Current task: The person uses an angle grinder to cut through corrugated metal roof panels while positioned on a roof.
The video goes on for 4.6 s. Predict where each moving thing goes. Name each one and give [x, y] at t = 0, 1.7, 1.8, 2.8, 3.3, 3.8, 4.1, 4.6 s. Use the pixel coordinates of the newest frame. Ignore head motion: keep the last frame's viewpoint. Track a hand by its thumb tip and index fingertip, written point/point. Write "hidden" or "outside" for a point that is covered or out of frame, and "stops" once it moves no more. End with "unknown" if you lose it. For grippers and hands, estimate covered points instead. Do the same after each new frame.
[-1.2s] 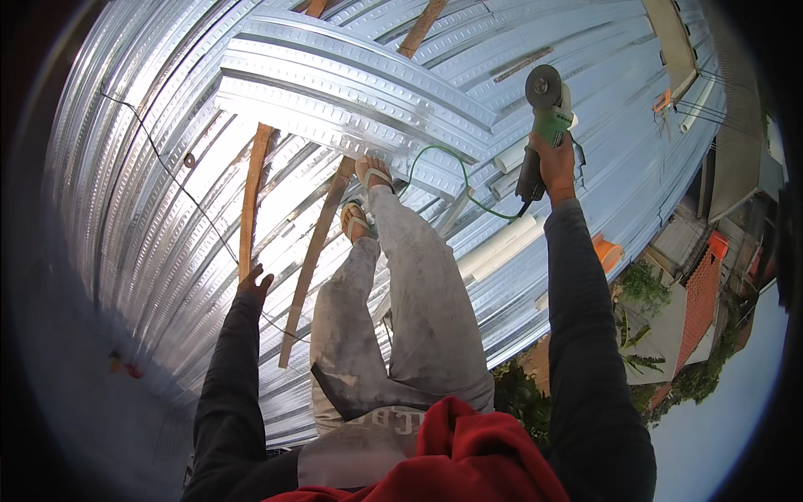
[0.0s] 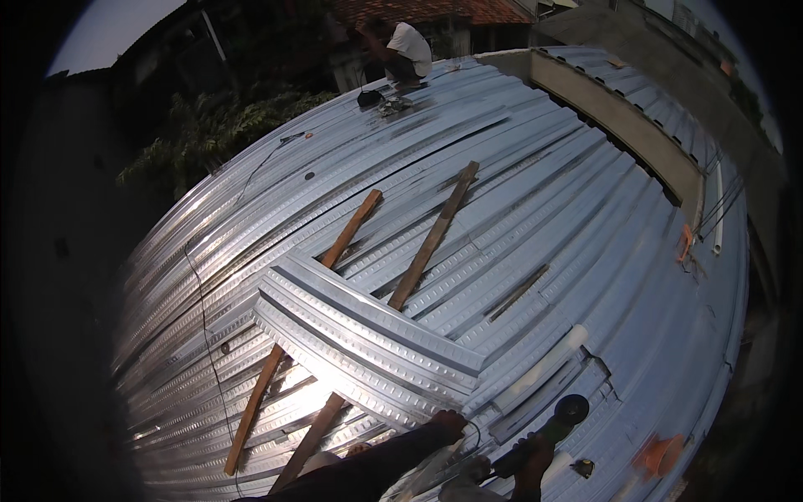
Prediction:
green angle grinder: [550, 435] [446, 337] [443, 336] [462, 341] [464, 345] [418, 319] stops
short corrugated metal panel: [361, 341] [346, 354] [347, 354] [350, 357] [352, 360] [346, 360] stops
left hand: [460, 436]/[461, 424] [353, 335]/[329, 334] [354, 336]/[329, 334] [361, 380]/[375, 339] [364, 377]/[383, 342] [355, 330]/[335, 325] unknown
right hand: [540, 437]/[540, 433] [446, 352]/[454, 339] [441, 348]/[449, 334] [458, 356]/[470, 341] [460, 359]/[470, 344] [419, 331]/[427, 316] stops

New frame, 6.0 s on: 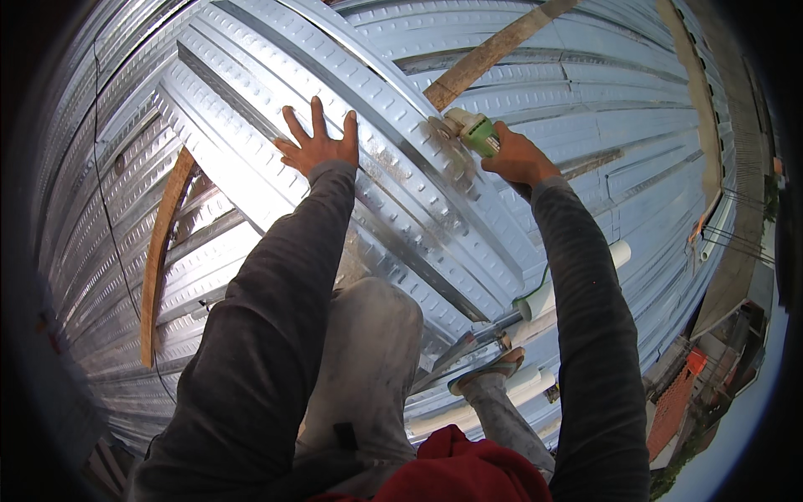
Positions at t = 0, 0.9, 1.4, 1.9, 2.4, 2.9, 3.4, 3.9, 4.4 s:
green angle grinder: [481, 136] [490, 146] [494, 151] [499, 157] [505, 166] [505, 169] [631, 285] [639, 303] [593, 220]
short corrugated metal panel: [333, 169] [337, 167] [338, 165] [340, 166] [342, 166] [343, 182] [367, 180] [348, 151] [343, 162]
right hand: [488, 165]/[497, 135] [500, 173]/[505, 143] [504, 182]/[512, 143] [507, 185]/[515, 153] [510, 191]/[517, 160] [515, 197]/[521, 170] [619, 296]/[626, 283] [632, 309]/[637, 297] [581, 240]/[593, 221]

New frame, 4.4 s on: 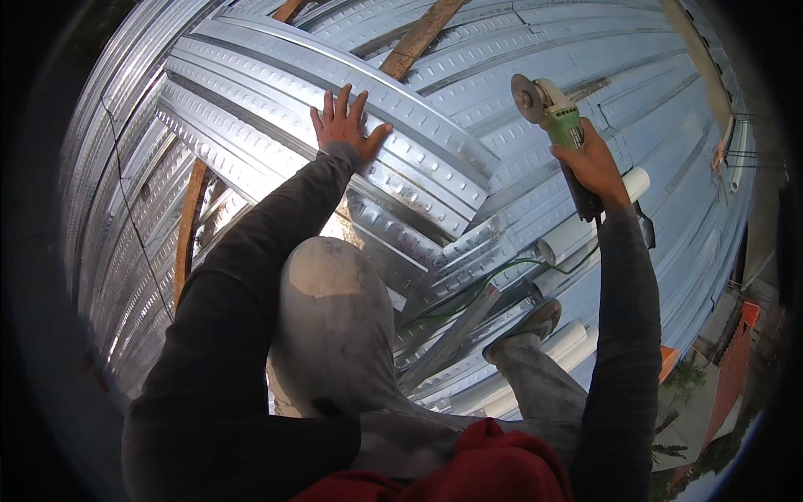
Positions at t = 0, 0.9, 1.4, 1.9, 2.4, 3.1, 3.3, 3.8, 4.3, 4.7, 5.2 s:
green angle grinder: [563, 127] [433, 83] [430, 79] [435, 83] [438, 86] [445, 90] [444, 91] [449, 94] [455, 97] [463, 102] [461, 104]
right hand: [557, 148]/[566, 130] [443, 101]/[453, 82] [442, 98]/[449, 75] [449, 102]/[453, 79] [451, 106]/[455, 83] [458, 109]/[462, 86] [459, 111]/[462, 86] [463, 113]/[468, 90] [469, 116]/[473, 94] stops

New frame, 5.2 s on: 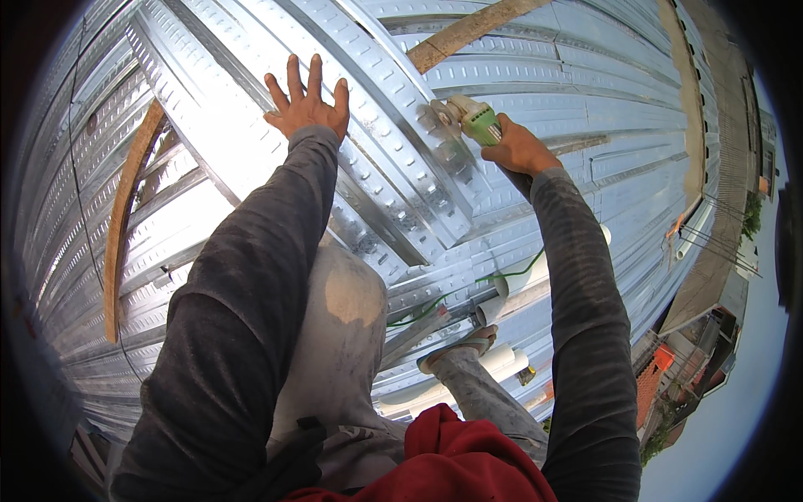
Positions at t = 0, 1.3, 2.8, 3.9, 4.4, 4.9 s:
green angle grinder: [481, 125] [584, 300] [573, 253] [563, 230] [573, 232] [588, 240]
short corrugated metal panel: [301, 115] [312, 121] [448, 234] [448, 234] [357, 152] [342, 130]
left hand: [344, 84]/[316, 58] [342, 103]/[302, 53] [526, 323]/[509, 297] [477, 430]/[470, 393] [435, 253]/[425, 204] [407, 231]/[409, 189]
right hand: [488, 149]/[497, 123] [578, 305]/[568, 296] [566, 254]/[555, 243] [555, 236]/[546, 225] [565, 240]/[555, 230] [583, 244]/[570, 237]

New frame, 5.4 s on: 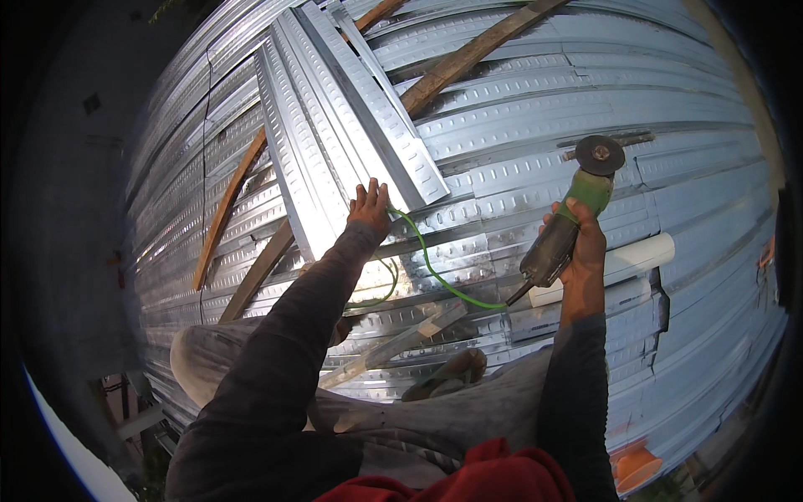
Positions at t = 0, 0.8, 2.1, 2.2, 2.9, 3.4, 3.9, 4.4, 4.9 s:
green angle grinder: [586, 197] [568, 193] [539, 183] [538, 182] [541, 183] [539, 177] [536, 179] [536, 182] [531, 187]
left hand: [383, 221]/[384, 185] [391, 222]/[386, 187] [407, 233]/[382, 188] [405, 230]/[380, 187] [403, 228]/[380, 188] [404, 227]/[381, 189] [405, 226]/[381, 189] [403, 224]/[380, 187] [415, 198]/[395, 181]
right hand: [573, 200]/[566, 202] [555, 196]/[551, 198] [523, 192]/[525, 189] [523, 191]/[522, 187] [531, 193]/[521, 189] [528, 190]/[513, 186] [524, 193]/[514, 185] [524, 192]/[514, 187] [512, 203]/[526, 192]

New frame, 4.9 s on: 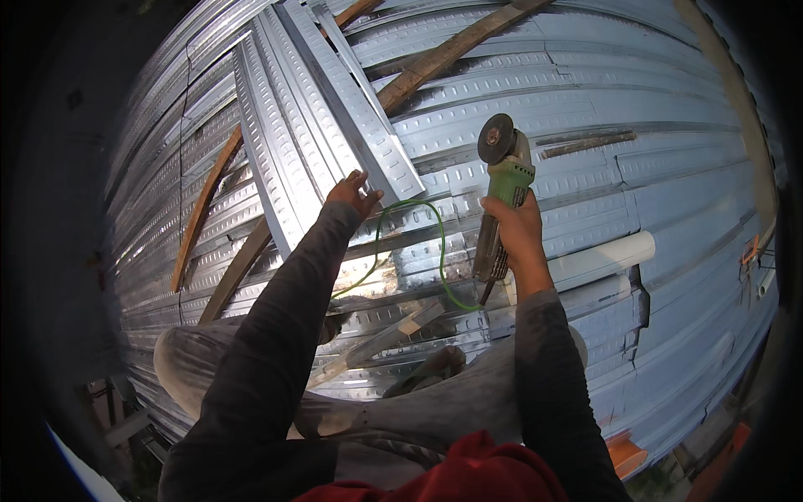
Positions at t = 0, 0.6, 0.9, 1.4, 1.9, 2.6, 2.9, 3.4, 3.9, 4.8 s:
green angle grinder: [507, 186] [474, 189] [471, 189] [481, 192] [533, 189] [505, 177] [507, 200] [461, 182] [466, 160] [443, 148]
short corrugated metal panel: [311, 125] [307, 133] [307, 133] [307, 133] [307, 133] [307, 133] [306, 153] [316, 171] [316, 173] [310, 167]
left hand: [389, 197]/[369, 180] [431, 140]/[434, 122] [411, 133]/[436, 140] [441, 216]/[454, 213] [479, 268]/[474, 269] [416, 231]/[406, 218] [391, 206]/[353, 161] [398, 211]/[364, 163] [399, 212]/[366, 161] [393, 206]/[364, 156]
right hand: [487, 202]/[501, 191] [461, 216]/[494, 189] [462, 216]/[497, 179] [461, 213]/[480, 198] [513, 190]/[512, 191] [487, 186]/[488, 186] [492, 214]/[500, 207] [458, 205]/[470, 190] [452, 180]/[465, 171] [440, 171]/[458, 154]

